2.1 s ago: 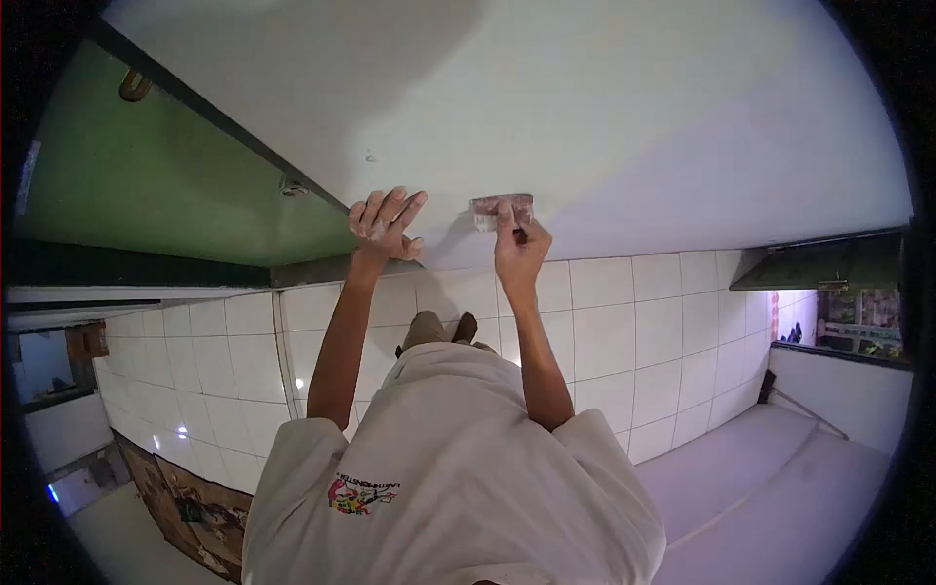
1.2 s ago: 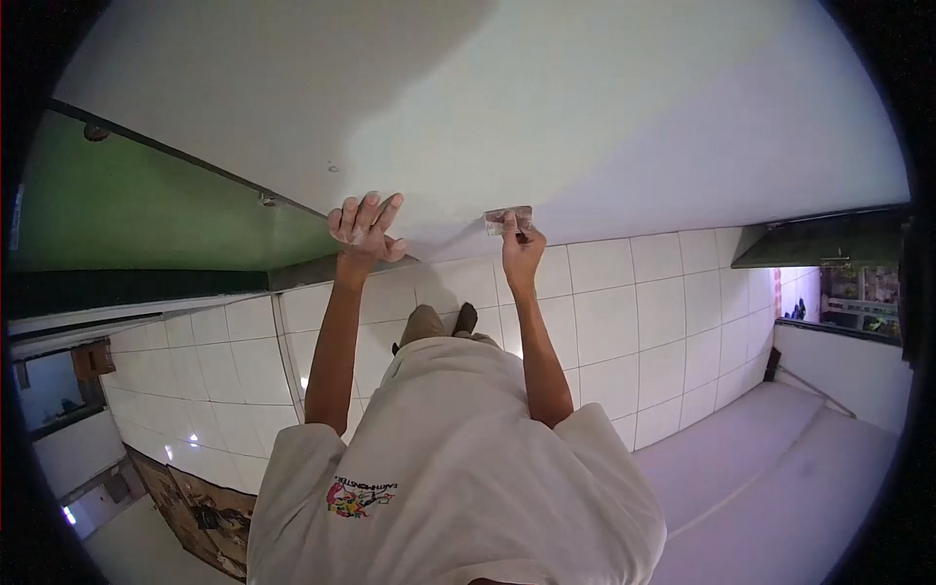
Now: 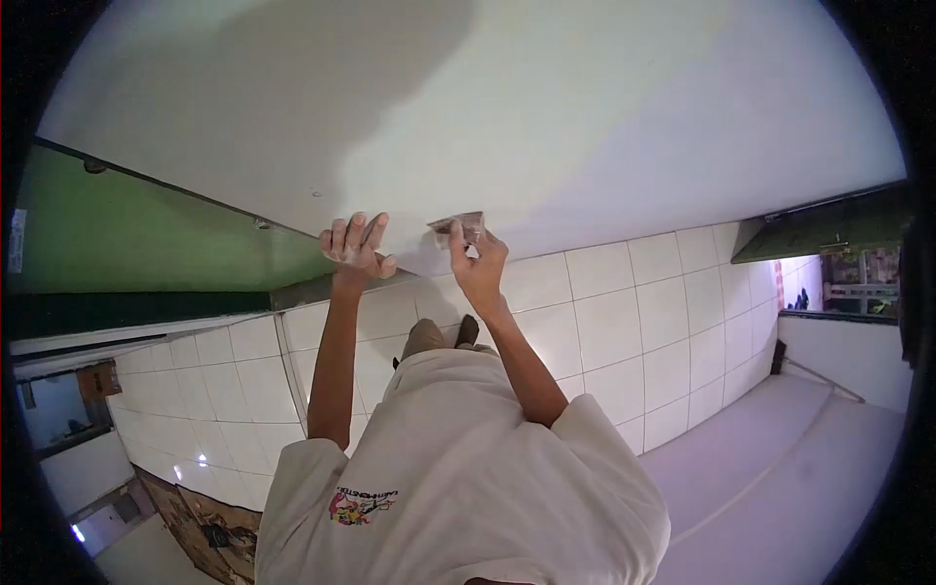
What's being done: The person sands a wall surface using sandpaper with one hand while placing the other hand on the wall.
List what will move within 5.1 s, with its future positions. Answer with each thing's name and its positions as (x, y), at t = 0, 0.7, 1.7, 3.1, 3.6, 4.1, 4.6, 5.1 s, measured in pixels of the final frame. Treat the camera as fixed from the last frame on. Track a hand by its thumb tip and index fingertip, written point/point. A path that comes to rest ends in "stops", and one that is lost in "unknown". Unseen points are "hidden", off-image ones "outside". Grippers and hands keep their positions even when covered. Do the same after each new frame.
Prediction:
folded reddish-brown sandpaper: (458, 230) (467, 222) (523, 351) (600, 283) (581, 266) (797, 173) (860, 125) (681, 111)
left hand: (389, 256)/(381, 213) (384, 256)/(375, 213) (480, 306)/(485, 307) (586, 295)/(591, 290) (494, 259)/(483, 233) (444, 255)/(431, 226) (447, 228)/(432, 178) (460, 223)/(430, 187)
right hand: (454, 228)/(453, 224) (466, 224)/(463, 223) (529, 348)/(527, 356) (602, 278)/(604, 287) (583, 261)/(583, 267) (821, 152)/(778, 143) unknown

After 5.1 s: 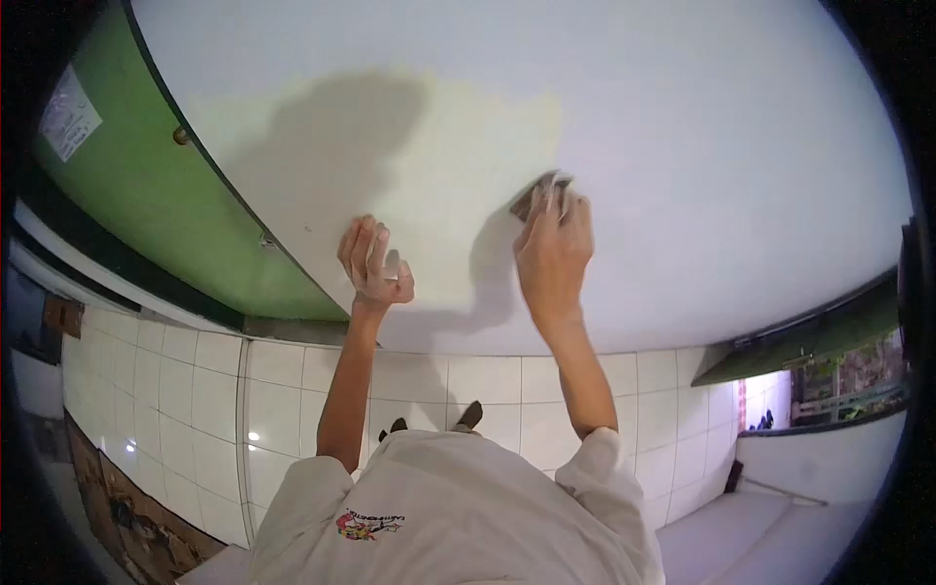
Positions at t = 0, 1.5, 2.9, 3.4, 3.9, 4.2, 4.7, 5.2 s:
folded reddish-brown sandpaper: (541, 197) (496, 260) (553, 212) (572, 111) (569, 160) (538, 224) (563, 159) (566, 139)
left hand: (401, 259)/(387, 228) (440, 241)/(436, 203) (454, 197)/(483, 160) (434, 190)/(449, 147) (443, 188)/(461, 150) (439, 186)/(457, 147) stops
right hand: (538, 203)/(540, 198) (496, 274)/(498, 266) (534, 222)/(528, 208) (533, 129)/(535, 102) (555, 187)/(540, 153) (515, 233)/(514, 217) (529, 173)/(529, 149) (538, 157)/(534, 131)

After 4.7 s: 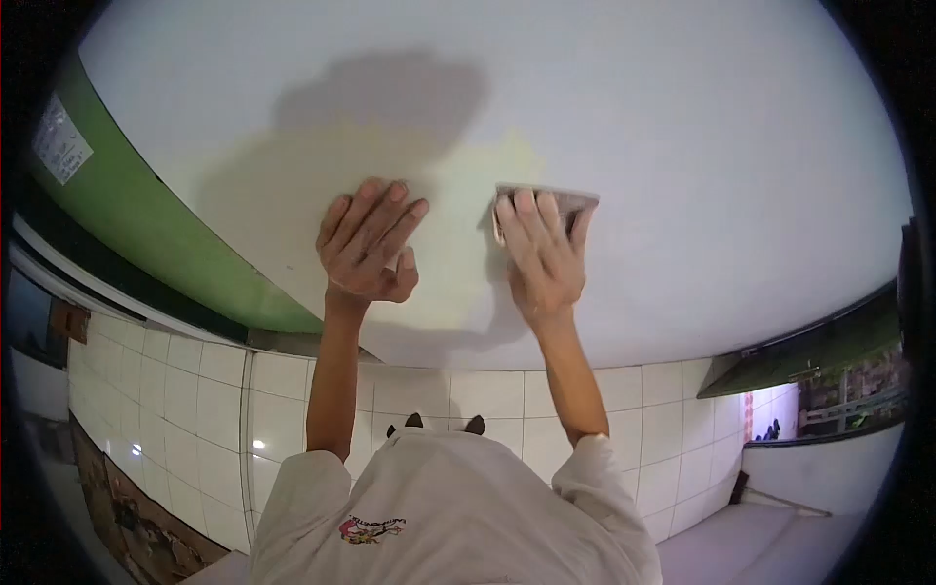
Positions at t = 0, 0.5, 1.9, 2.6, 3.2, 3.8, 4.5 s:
folded reddish-brown sandpaper: (543, 209) (545, 188) (556, 155) (504, 295) (528, 254) (566, 176) (514, 296)
right hand: (505, 225)/(502, 202) (513, 208)/(505, 183) (547, 201)/(525, 145) (496, 312)/(489, 292) (501, 266)/(505, 246) (559, 222)/(540, 165) (496, 299)/(492, 292)

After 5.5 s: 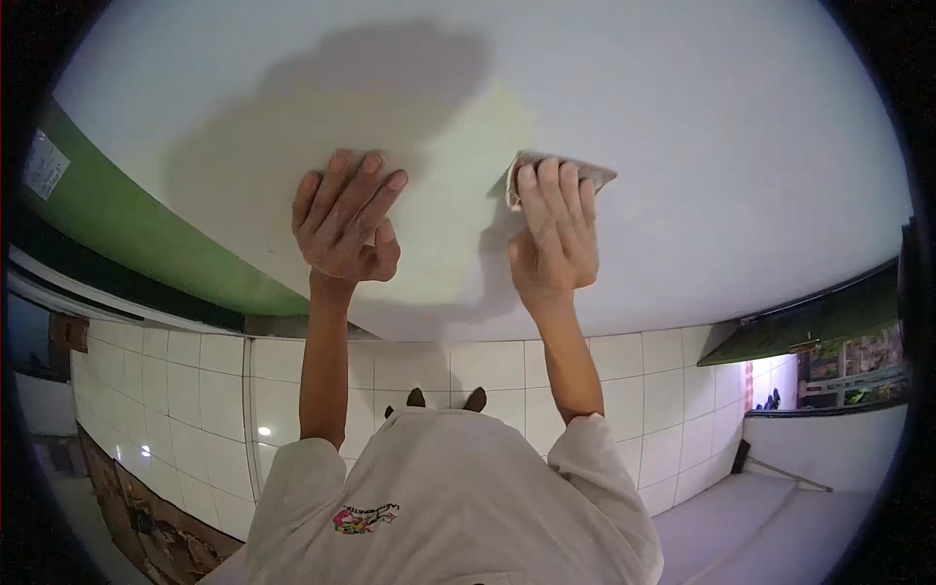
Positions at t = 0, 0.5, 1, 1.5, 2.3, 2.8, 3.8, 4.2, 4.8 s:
folded reddish-brown sandpaper: (556, 178) (464, 312) (525, 268) (512, 251) (504, 243) (550, 272) (503, 238) (536, 189) (519, 227)
right hand: (535, 213)/(524, 170) (476, 335)/(468, 319) (546, 291)/(550, 259) (515, 268)/(522, 255) (518, 271)/(513, 257) (553, 290)/(566, 272) (501, 252)/(494, 236) (520, 204)/(518, 186) (516, 227)/(504, 220)

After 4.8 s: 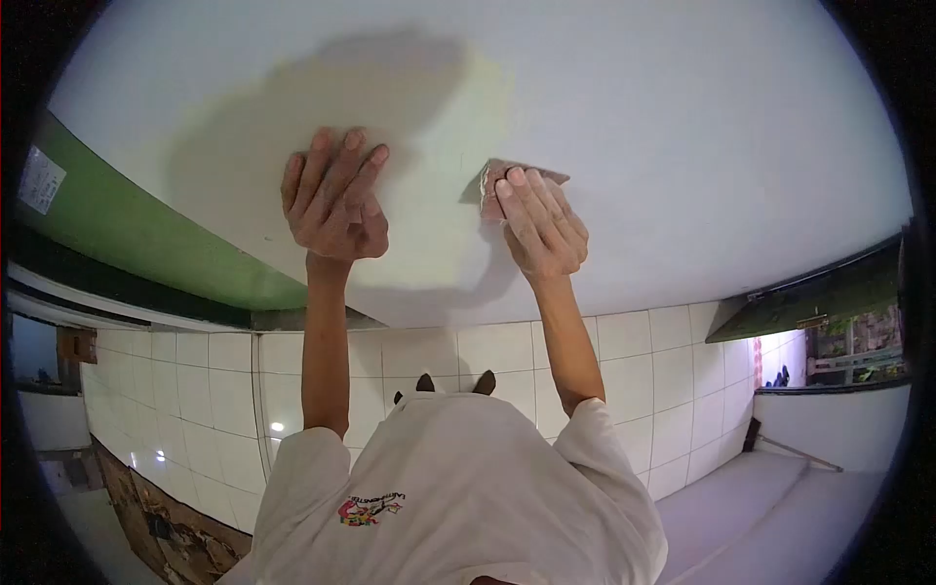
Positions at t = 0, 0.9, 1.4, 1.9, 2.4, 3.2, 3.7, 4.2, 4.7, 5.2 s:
folded reddish-brown sandpaper: (519, 189) (529, 198) (517, 96) (500, 238) (500, 208) (512, 221) (553, 145) (512, 187) (498, 257) (589, 110)
right hand: (516, 190)/(503, 181) (528, 205)/(513, 194) (507, 112)/(493, 91) (497, 245)/(486, 236) (501, 211)/(486, 206) (513, 240)/(498, 221) (558, 151)/(540, 139) (510, 197)/(495, 185) (507, 265)/(492, 252) (590, 103)/(604, 91)

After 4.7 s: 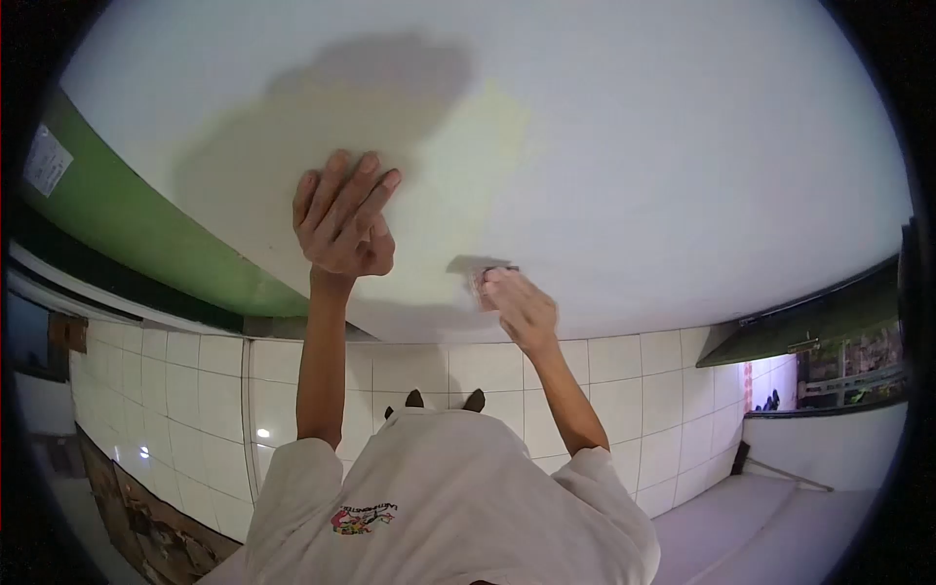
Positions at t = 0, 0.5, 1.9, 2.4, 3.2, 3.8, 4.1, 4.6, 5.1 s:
folded reddish-brown sandpaper: (496, 285) (593, 160) (533, 141) (528, 232) (540, 189) (591, 184) (528, 179) (496, 294) (527, 148)
right hand: (504, 293)/(490, 280) (595, 152)/(609, 143) (530, 144)/(539, 124) (520, 232)/(508, 229) (520, 198)/(521, 182) (597, 185)/(604, 172) (514, 196)/(507, 174) (490, 310)/(480, 301) (515, 163)/(505, 142)

